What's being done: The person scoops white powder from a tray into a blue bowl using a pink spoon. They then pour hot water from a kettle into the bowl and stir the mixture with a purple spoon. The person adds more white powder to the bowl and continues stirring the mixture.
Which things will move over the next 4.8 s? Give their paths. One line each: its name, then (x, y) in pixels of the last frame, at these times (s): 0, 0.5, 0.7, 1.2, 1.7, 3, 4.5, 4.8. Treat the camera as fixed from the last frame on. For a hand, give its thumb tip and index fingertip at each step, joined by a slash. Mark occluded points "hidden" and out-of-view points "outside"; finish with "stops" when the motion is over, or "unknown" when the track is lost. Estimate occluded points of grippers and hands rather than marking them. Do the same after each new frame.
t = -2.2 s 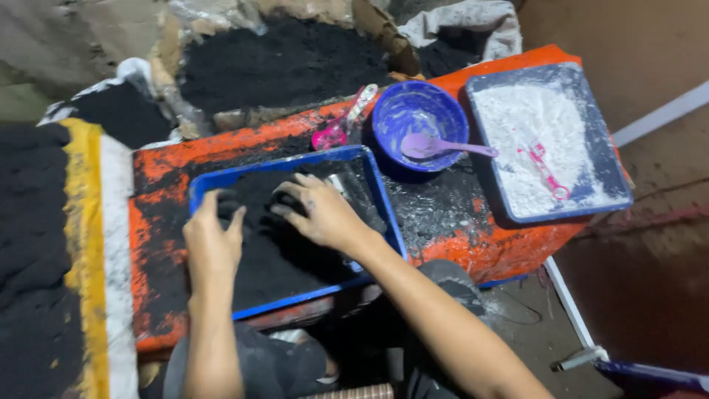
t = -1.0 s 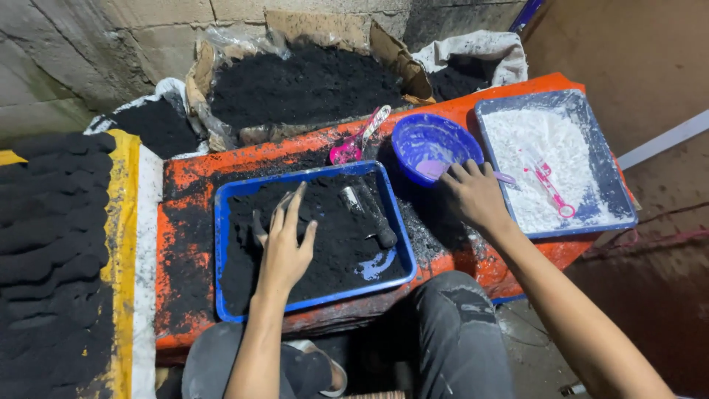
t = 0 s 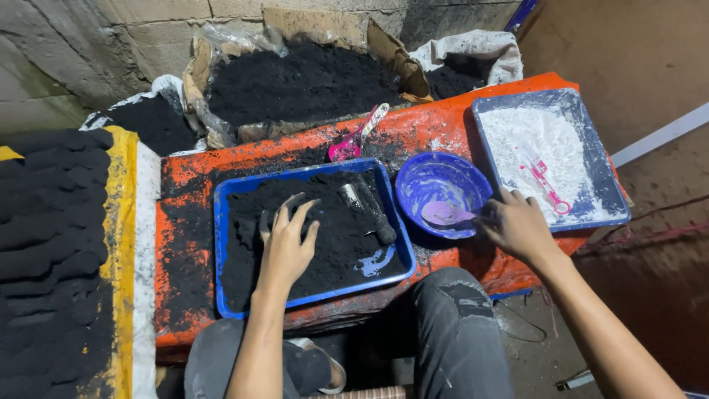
round blue bowl: (443, 194) (443, 194) (443, 194) (443, 194) (443, 194) (451, 195) (479, 161) (486, 157)
purple plastic spoon: (460, 215) (475, 204) (465, 194) (461, 179) (534, 131) stops
clear scoop with pink handle: (542, 178) (542, 178) (542, 178) (542, 178) (549, 166) (623, 190) (616, 146) (594, 149)
left hand: (317, 224)/(318, 200) (317, 223)/(317, 197) (318, 222)/(320, 198) (320, 224)/(320, 200) (408, 230)/(385, 215) (438, 218)/(422, 211) (492, 189)/(447, 181) (499, 192)/(453, 183)
right hand: (482, 230)/(487, 209) (498, 215)/(500, 185) (488, 212)/(483, 192) (486, 176)/(485, 154) (542, 194)/(548, 180) (620, 213)/(613, 206) (599, 171)/(601, 162) (571, 179)/(569, 166)

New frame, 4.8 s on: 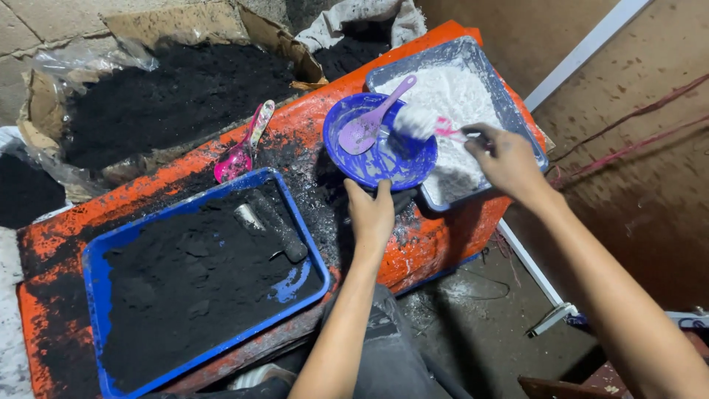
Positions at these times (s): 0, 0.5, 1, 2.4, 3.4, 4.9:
round blue bowl: (380, 141) (385, 144) (386, 142) (377, 143) (358, 139) (379, 144)
clear scoop with pink handle: (441, 127) (418, 150) (420, 142) (475, 155) (431, 139) (411, 141)
left hand: (389, 182)/(348, 180) (392, 185)/(352, 183) (397, 181)/(355, 181) (391, 185)/(348, 186) (375, 182)/(332, 185) (387, 185)/(347, 186)
right hand: (465, 148)/(462, 133) (456, 161)/(446, 153) (458, 160)/(448, 150) (490, 170)/(487, 160) (442, 154)/(440, 142) (450, 149)/(435, 144)

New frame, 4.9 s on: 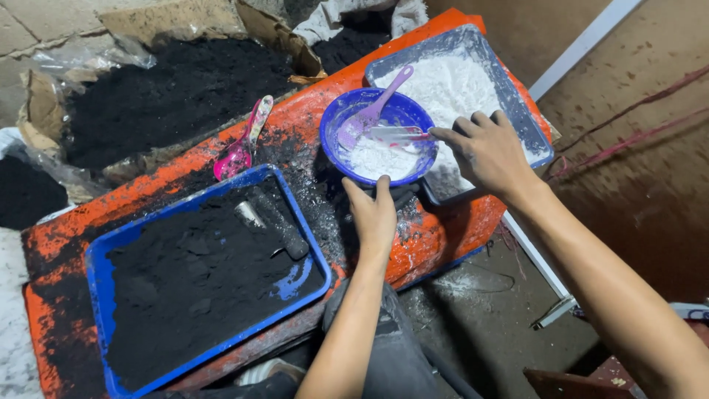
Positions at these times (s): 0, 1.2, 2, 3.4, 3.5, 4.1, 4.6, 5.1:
round blue bowl: (379, 137) (374, 137) (370, 134) (367, 134) (364, 134) (365, 134) (367, 133) (373, 136)
clear scoop with pink handle: (410, 134) (502, 159) (486, 139) (448, 171) (443, 162) (434, 143) (459, 129) (425, 121)
right hand: (451, 141)/(436, 137) (535, 162)/(522, 154) (520, 144)/(508, 132) (461, 193)/(459, 189) (452, 187)/(449, 176) (437, 164)/(447, 157) (467, 153)/(479, 146) (461, 145)/(459, 130)

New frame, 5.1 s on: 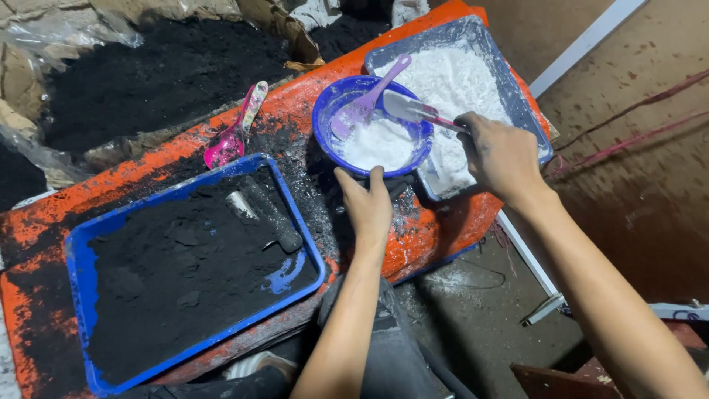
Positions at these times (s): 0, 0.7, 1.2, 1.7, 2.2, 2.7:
round blue bowl: (372, 126) (371, 127) (372, 133) (344, 187) (340, 199) (347, 187)
purple plastic spoon: (369, 100) (369, 100) (369, 100) (349, 162) (345, 187) (357, 160)
clear scoop with pink handle: (427, 113) (405, 135) (468, 101) (473, 140) stops
left hand: (379, 171)/(338, 171) (378, 173)/(338, 172) (365, 176)/(329, 173) (307, 225)/(299, 213) (307, 234)/(290, 222) (306, 224)/(301, 220)
right hand: (463, 139)/(462, 124) (441, 148)/(433, 138) (491, 129)/(494, 117) (390, 176)/(379, 149) (385, 184)/(377, 166) (391, 167)/(379, 149)

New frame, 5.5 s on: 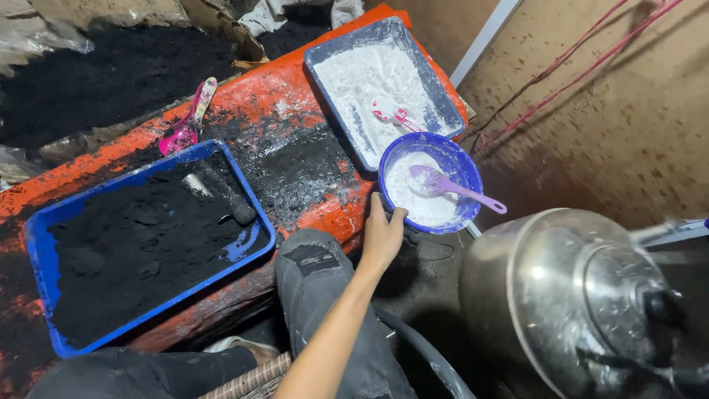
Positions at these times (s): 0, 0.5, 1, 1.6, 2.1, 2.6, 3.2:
steel kettle: hidden hidden (548, 306) (549, 301) (547, 302) (528, 305) (547, 306)
left hand: (408, 210)/(381, 192) (404, 208)/(376, 191) (397, 201)/(369, 187) (397, 209)/(391, 207) (397, 210)/(390, 204) (396, 207)/(373, 191) (395, 206)/(379, 192)

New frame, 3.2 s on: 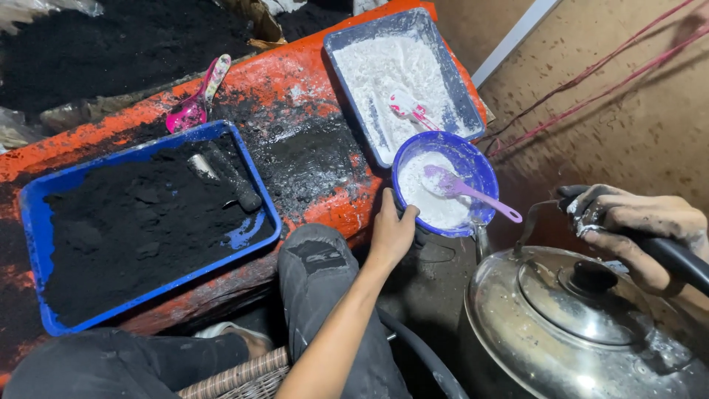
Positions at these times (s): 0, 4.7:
round blue bowl: (445, 184) (284, 142)
left hand: (412, 205)/(395, 190) (241, 168)/(230, 169)

